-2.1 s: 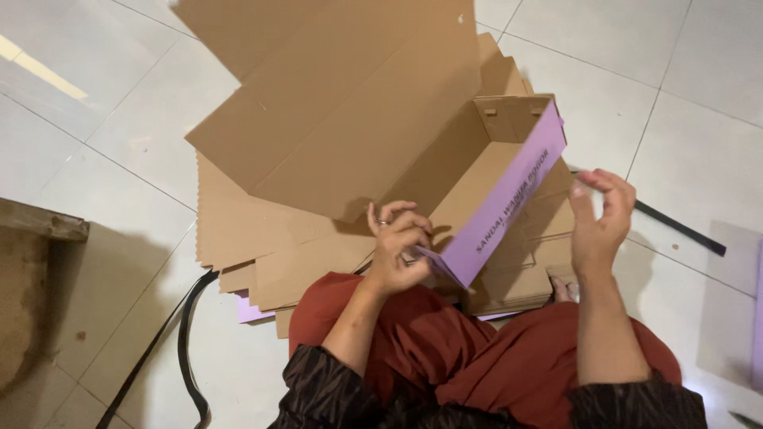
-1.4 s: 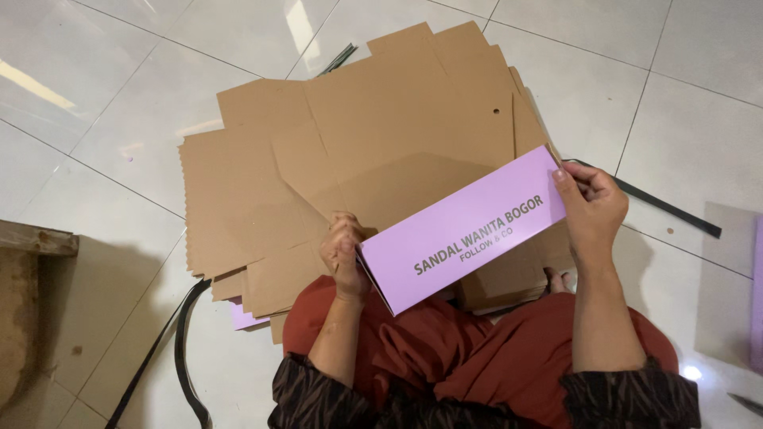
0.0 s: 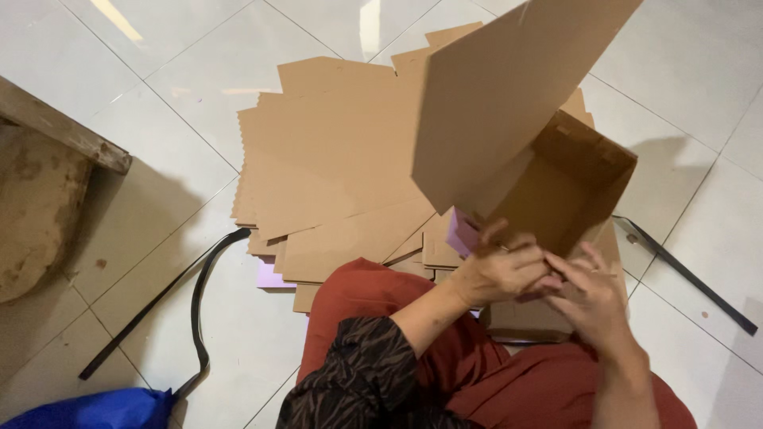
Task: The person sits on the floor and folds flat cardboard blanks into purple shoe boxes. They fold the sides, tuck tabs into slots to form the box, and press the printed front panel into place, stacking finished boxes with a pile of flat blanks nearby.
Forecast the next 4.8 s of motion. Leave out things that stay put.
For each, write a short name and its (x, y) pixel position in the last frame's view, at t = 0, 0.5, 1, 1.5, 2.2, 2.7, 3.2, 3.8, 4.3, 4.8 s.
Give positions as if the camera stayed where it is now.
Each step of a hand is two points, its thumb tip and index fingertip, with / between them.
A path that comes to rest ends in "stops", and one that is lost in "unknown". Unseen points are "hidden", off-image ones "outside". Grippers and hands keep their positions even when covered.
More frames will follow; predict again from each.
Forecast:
purple cardboard shoe box: (531, 155) (563, 181) (580, 191) (585, 199) (547, 188) (541, 178) (540, 191) (535, 215) (541, 235) (548, 224)
left hand: (556, 281)/(542, 267) (503, 218)/(496, 168) (493, 223)/(508, 190) (497, 226)/(511, 196) (452, 195)/(470, 189) (471, 206)/(433, 172) (444, 180)/(432, 157) (446, 192)/(452, 180) (446, 210)/(452, 195) (439, 217)/(441, 188)
right hand: (536, 285)/(540, 260) (594, 278)/(595, 269) (567, 282)/(574, 276) (546, 288)/(551, 276) (522, 292)/(521, 286) (475, 292)/(476, 284) (453, 307)/(458, 278) (610, 204)/(716, 197) (636, 242)/(754, 219) (753, 268)/outside

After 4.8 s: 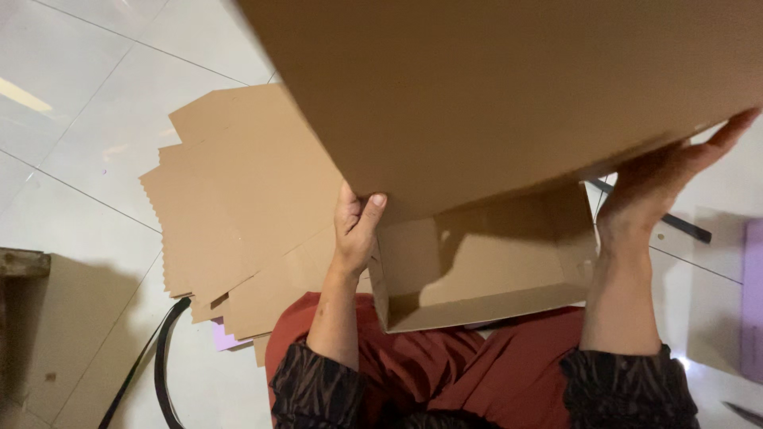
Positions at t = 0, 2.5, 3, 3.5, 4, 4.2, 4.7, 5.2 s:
purple cardboard shoe box: (489, 173) (492, 188) (437, 142) (480, 143) (495, 154) (507, 153) (522, 154) (519, 150)
left hand: (379, 199)/(374, 169) (390, 191)/(383, 165) (394, 199)/(361, 175) (425, 225)/(435, 184) (436, 226)/(440, 212) (432, 225)/(437, 208) (447, 216)/(442, 222) (471, 241)/(438, 222)
right hand: (693, 154)/(743, 122) (604, 171)/(608, 151) (503, 232)/(521, 180) (505, 245)/(503, 224) (480, 246)/(477, 234) (464, 251)/(462, 238) (463, 222)/(458, 226) (465, 219)/(456, 216)

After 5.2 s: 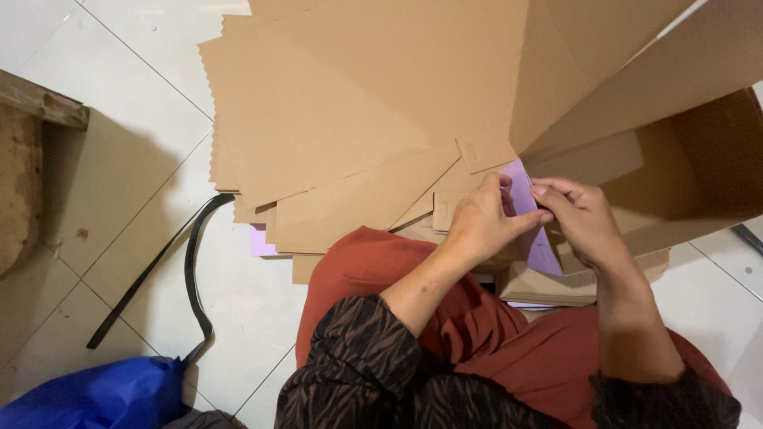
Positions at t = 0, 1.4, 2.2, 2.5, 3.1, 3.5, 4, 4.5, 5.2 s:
purple cardboard shoe box: (644, 125) (646, 153) (645, 155) (645, 155) (642, 156) (646, 158) (650, 166) (654, 174) (657, 182)
left hand: (544, 217)/(505, 185) (520, 192)/(504, 201) (517, 190)/(507, 204) (517, 189)/(512, 197) (514, 192)/(508, 201) (515, 191)/(510, 199) (518, 194)/(513, 200) (519, 193)/(514, 199) (524, 197)/(516, 205)
right hand: (537, 190)/(525, 183) (536, 192)/(529, 188) (539, 192)/(530, 193) (540, 192)/(531, 195) (535, 194)/(525, 199) (537, 195)/(525, 198) (541, 201)/(527, 202) (537, 200)/(530, 202) (544, 185)/(531, 194)

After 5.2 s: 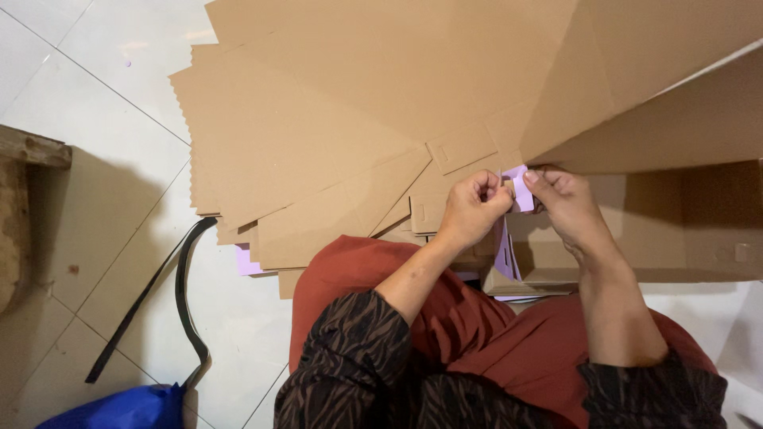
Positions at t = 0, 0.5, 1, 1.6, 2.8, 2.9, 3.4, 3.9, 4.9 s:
right hand: (529, 175)/(518, 186) (527, 179)/(517, 190) (529, 178)/(515, 188) (522, 182)/(516, 190) (531, 181)/(519, 190) (534, 180)/(522, 189) (532, 182)/(522, 193) (526, 183)/(515, 194) (529, 194)/(517, 189)

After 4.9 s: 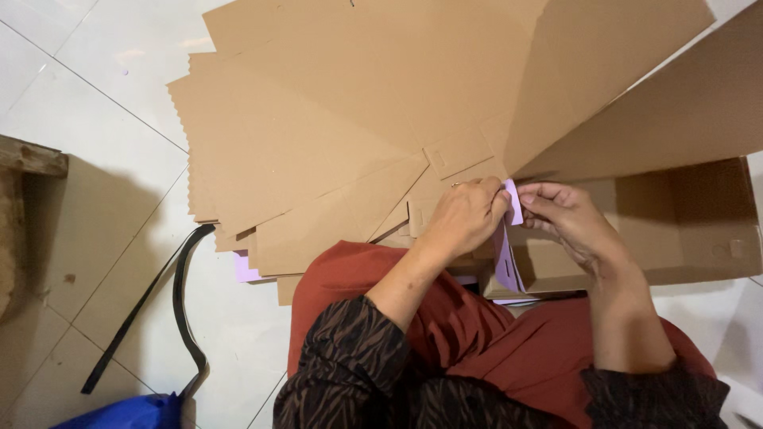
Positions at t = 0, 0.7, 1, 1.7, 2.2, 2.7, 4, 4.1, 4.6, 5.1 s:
purple cardboard shoe box: (632, 161) (624, 164) (621, 159) (606, 148) (582, 146) (564, 148) (550, 157) (550, 162) (555, 175) (574, 193)
left hand: (507, 192)/(495, 199) (511, 192)/(488, 211) (502, 197)/(491, 208) (496, 192)/(477, 188) (464, 180)/(449, 164) (438, 172)/(437, 151) (421, 124)/(392, 102) (423, 125)/(385, 91) (422, 143)/(409, 83) (446, 148)/(431, 100)
right hand: (524, 199)/(512, 194) (506, 199)/(500, 202) (509, 201)/(505, 202) (514, 209)/(505, 200) (677, 185)/(713, 182) (655, 201)/(665, 182) (666, 149)/(694, 139) (662, 157)/(728, 128) (650, 168)/(705, 120) (652, 179)/(709, 121)

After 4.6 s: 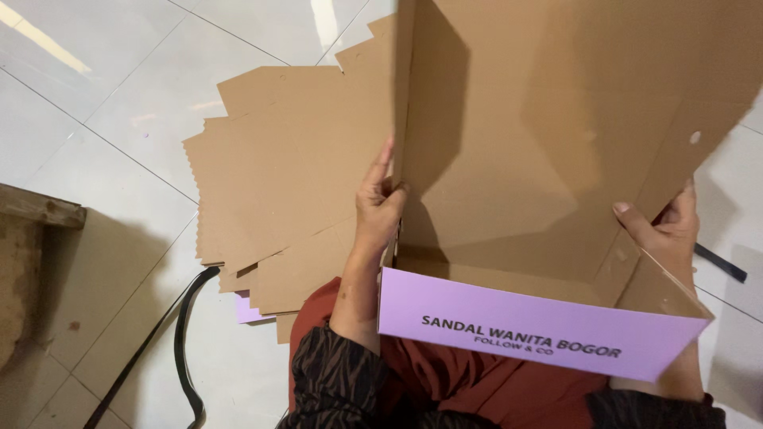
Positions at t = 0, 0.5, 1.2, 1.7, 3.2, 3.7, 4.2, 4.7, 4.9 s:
purple cardboard shoe box: (531, 214) (549, 230) (530, 204) (520, 213) (535, 219) (534, 238) (526, 244) (523, 233) (524, 234)
left hand: (406, 189)/(391, 138) (427, 193)/(412, 151) (449, 227)/(384, 130) (419, 242)/(417, 168) (438, 252)/(377, 134) (416, 170)/(404, 147) (440, 134)/(426, 136) (442, 150)/(434, 126) (428, 150)/(432, 126)
right hand: (618, 205)/(660, 160) (622, 214)/(665, 161) (625, 238)/(707, 167) (655, 280)/(667, 224) (719, 250)/(678, 206) (673, 184)/(680, 178) (720, 190)/(651, 160) (632, 172)/(617, 169) (621, 187)/(623, 175)

